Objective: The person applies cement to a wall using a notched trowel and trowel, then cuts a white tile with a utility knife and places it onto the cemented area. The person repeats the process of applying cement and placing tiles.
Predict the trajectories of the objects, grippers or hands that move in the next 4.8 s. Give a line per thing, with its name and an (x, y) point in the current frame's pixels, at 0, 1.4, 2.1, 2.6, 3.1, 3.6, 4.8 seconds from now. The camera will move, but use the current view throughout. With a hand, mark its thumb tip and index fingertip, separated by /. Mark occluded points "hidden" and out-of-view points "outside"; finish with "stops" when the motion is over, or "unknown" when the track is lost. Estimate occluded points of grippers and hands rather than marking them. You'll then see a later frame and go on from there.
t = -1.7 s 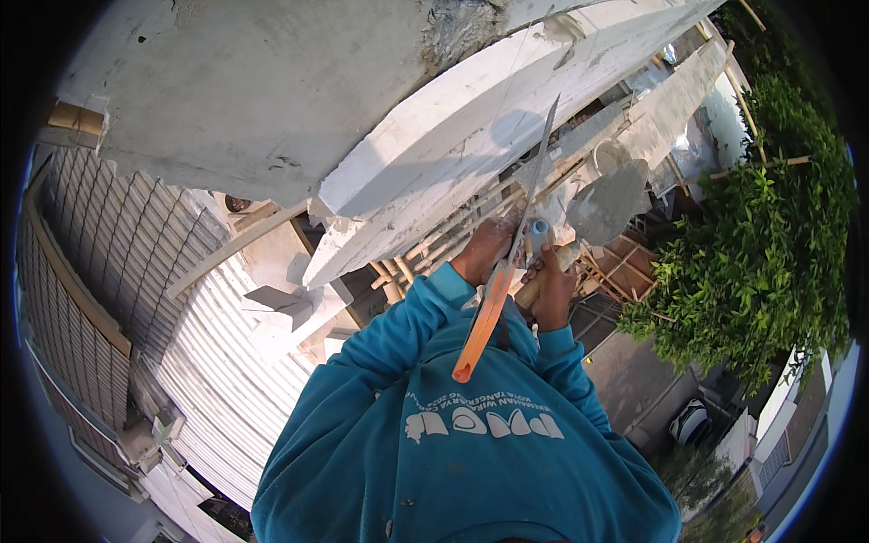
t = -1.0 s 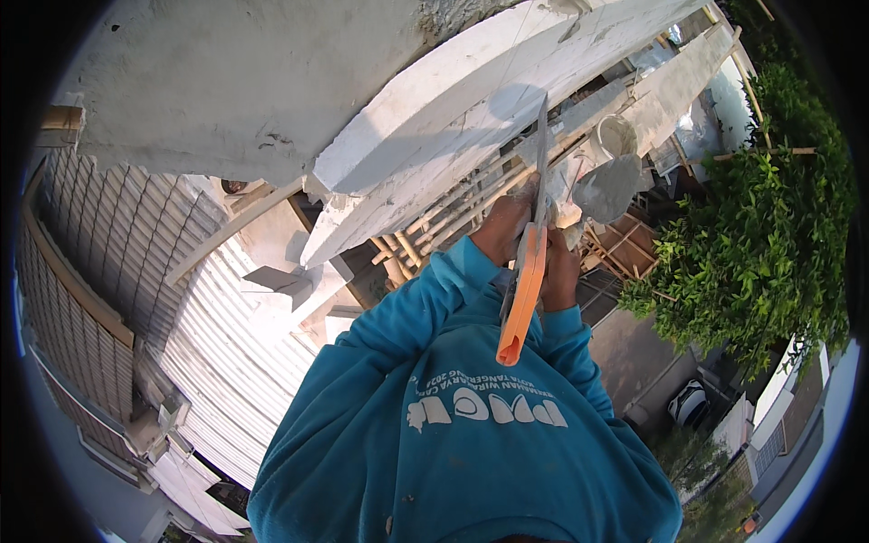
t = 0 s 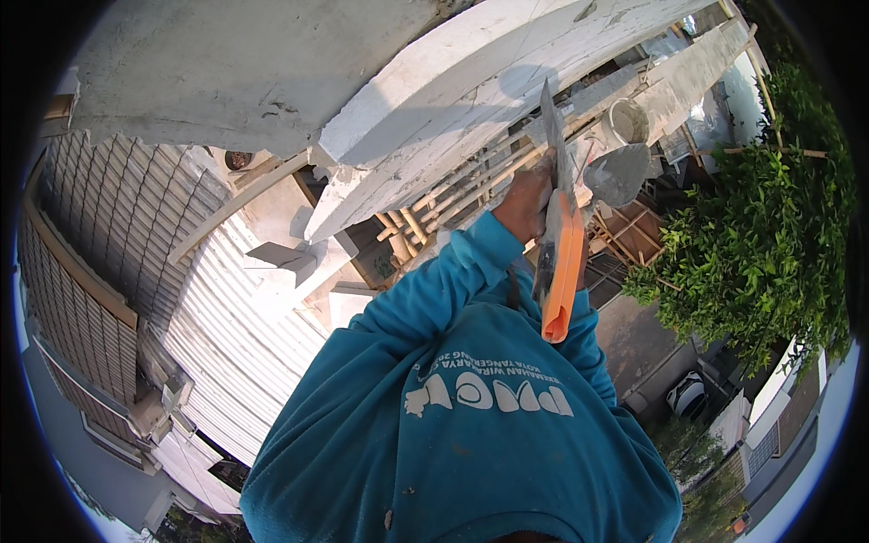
hand saw with orange handle: (561, 190) (553, 215) (568, 200) (580, 170) (584, 167) (596, 165) (564, 151)
pointed cement trowel: (614, 179) (607, 109) (616, 88) (667, 77) (685, 78) (720, 96) (703, 99)
left hand: (575, 188)/(563, 172) (549, 168)/(555, 203) (567, 159)/(571, 204) (583, 160)/(568, 186) (572, 177)/(554, 196) (570, 193)/(549, 201) (519, 196)/(501, 210)
right hand: (557, 209)/(552, 206) (580, 167)/(583, 171) (602, 146)/(606, 146) (634, 133)/(638, 132) (650, 132)/(653, 132) (670, 140)/(672, 146) (647, 152)/(650, 156)

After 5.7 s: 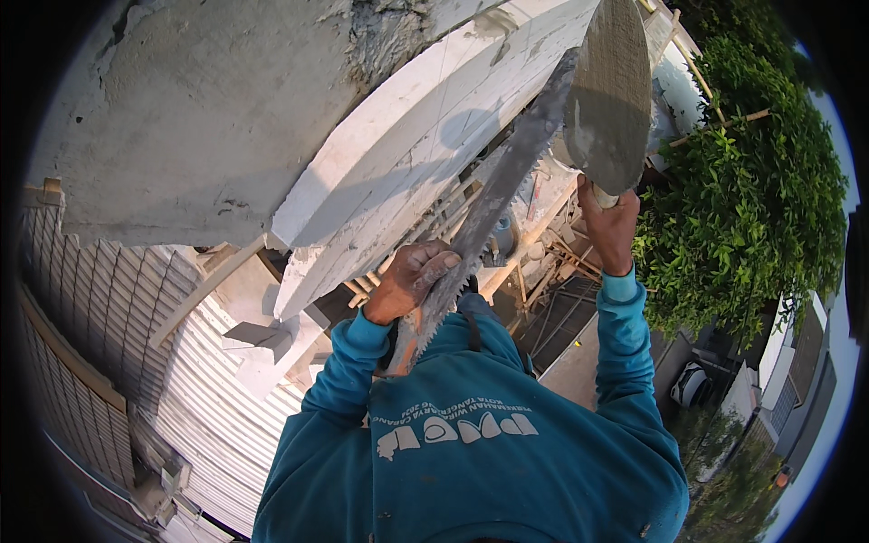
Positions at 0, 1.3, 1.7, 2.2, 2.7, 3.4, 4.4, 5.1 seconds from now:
hand saw with orange handle: (486, 210) (463, 204) (413, 265) (411, 312) (410, 364) (320, 358) (272, 346) (268, 353)
pointed cement trowel: (608, 109) (562, 132) (560, 200) (489, 249) hidden hidden hidden hidden
left hand: (456, 256)/(451, 272) (442, 258)/(436, 263) (409, 268)/(406, 291) (406, 311)/(417, 330) (405, 357)/(416, 353) (323, 352)/(319, 332) (259, 347)/(266, 351) (252, 348)/(258, 351)
right hand: (580, 183)/(588, 168) (502, 192)/(502, 190) (538, 244)/(550, 244) (491, 255)/(492, 259) (471, 252)/(466, 247) (375, 345)/(376, 360) (304, 348)/(304, 340) (294, 352)/(276, 346)

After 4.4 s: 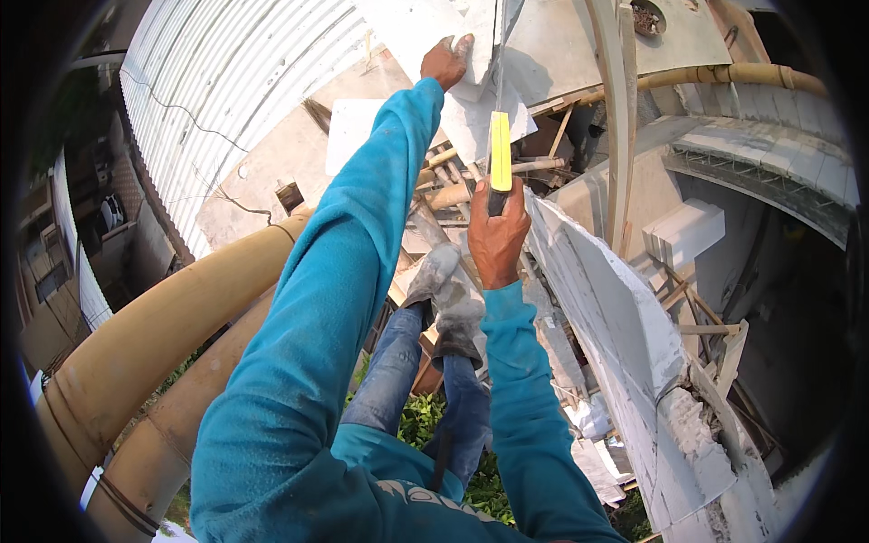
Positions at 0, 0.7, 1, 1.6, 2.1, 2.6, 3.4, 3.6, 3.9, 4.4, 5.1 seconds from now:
hand saw with orange handle: (500, 102) (488, 86) (484, 106) (484, 129) (487, 74) (483, 155) (482, 116) (488, 112) (477, 150) (478, 153) (475, 144)
right hand: (479, 186)/(492, 182) (475, 153)/(502, 118) (471, 182)/(502, 142) (465, 207)/(498, 167) (469, 124)/(495, 93) (464, 237)/(491, 202) (470, 184)/(489, 156) (477, 172)/(496, 143) (466, 218)/(484, 187) (471, 220)/(486, 193) (469, 180)/(486, 156)

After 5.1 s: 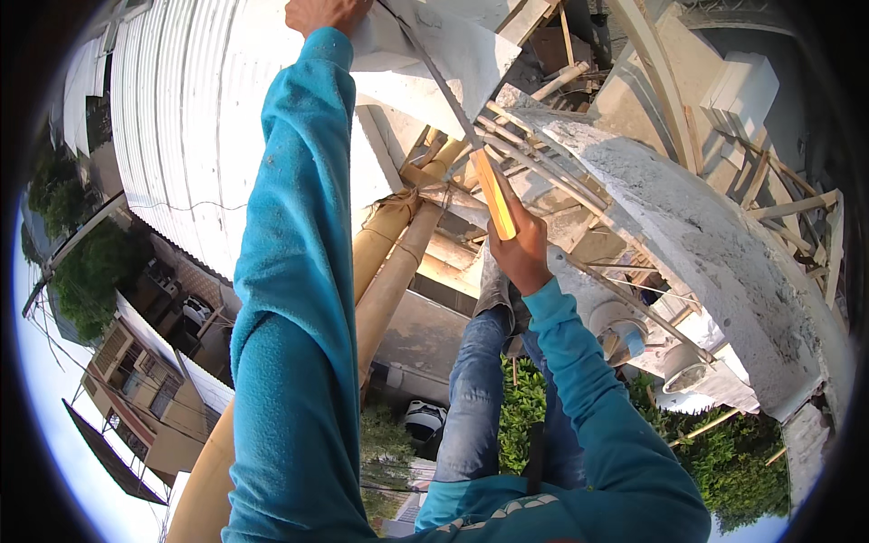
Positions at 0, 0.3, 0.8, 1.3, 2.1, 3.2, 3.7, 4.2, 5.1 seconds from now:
hand saw with orange handle: (454, 106) (429, 47) (437, 49) (445, 57) (452, 87) (447, 84) (470, 115) (444, 78) (496, 184)
right hand: (470, 155)/(476, 113) (453, 123)/(461, 85) (451, 126)/(465, 86) (473, 146)/(477, 103) (484, 176)/(489, 136) (479, 172)/(483, 132) (498, 201)/(503, 165) (470, 146)/(475, 112) (532, 298)/(537, 268)

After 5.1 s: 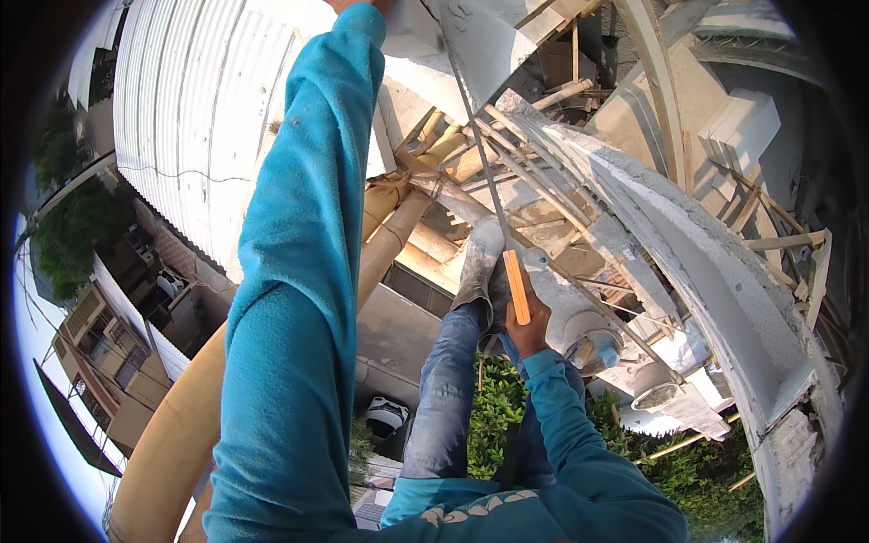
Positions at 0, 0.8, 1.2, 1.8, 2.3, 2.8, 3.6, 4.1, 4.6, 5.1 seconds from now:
hand saw with orange handle: (490, 183) (517, 132) (490, 71) (542, 45) (491, 120) (442, 46) (442, 27) (436, 26) (434, 22) (444, 79)
white wedge-shaped concrete block: hidden hidden hidden hidden outside outside (401, 8) (396, 10) (399, 5) (390, 17)
right hand: (513, 300)/(522, 270) (523, 249)/(535, 216) (510, 158)/(523, 117) (523, 101)/(522, 116) (493, 214)/(505, 185) (447, 136)/(464, 94) (458, 83)/(463, 70) (453, 88)/(460, 68) (450, 92)/(462, 61) (460, 156)/(469, 121)

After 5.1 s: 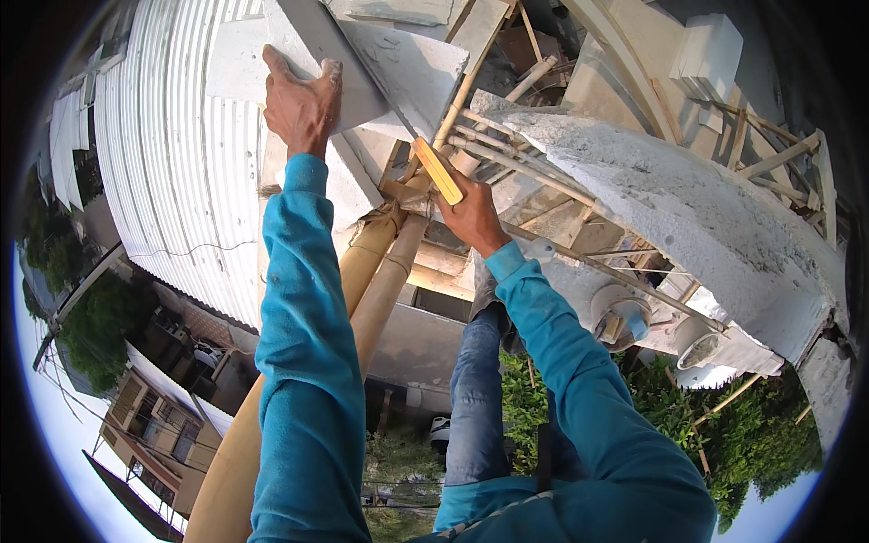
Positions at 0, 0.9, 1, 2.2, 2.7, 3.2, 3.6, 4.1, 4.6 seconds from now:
hand saw with orange handle: (394, 109) (459, 195) (469, 209) (497, 259) (437, 206) (405, 167) (433, 211) (424, 179) (394, 135)
white wedge-shaped concrete block: (326, 68) (328, 56) (331, 52) (308, 84) (315, 83) (317, 78) (315, 84) (311, 92) (308, 84)
left hand: (336, 62)/(268, 52) (351, 43)/(277, 47) (344, 51)/(274, 59) (328, 66)/(304, 86) (316, 79)/(316, 85) (321, 74)/(319, 98) (317, 81)/(313, 104) (317, 83)/(313, 103) (318, 73)/(311, 99)
right hand: (430, 175)/(428, 140) (498, 261)/(500, 229) (505, 304)/(509, 270) (555, 399)/(565, 360) (526, 361)/(529, 302) (509, 316)/(511, 295) (525, 371)/(522, 320) (502, 331)/(500, 270) (476, 261)/(464, 200)

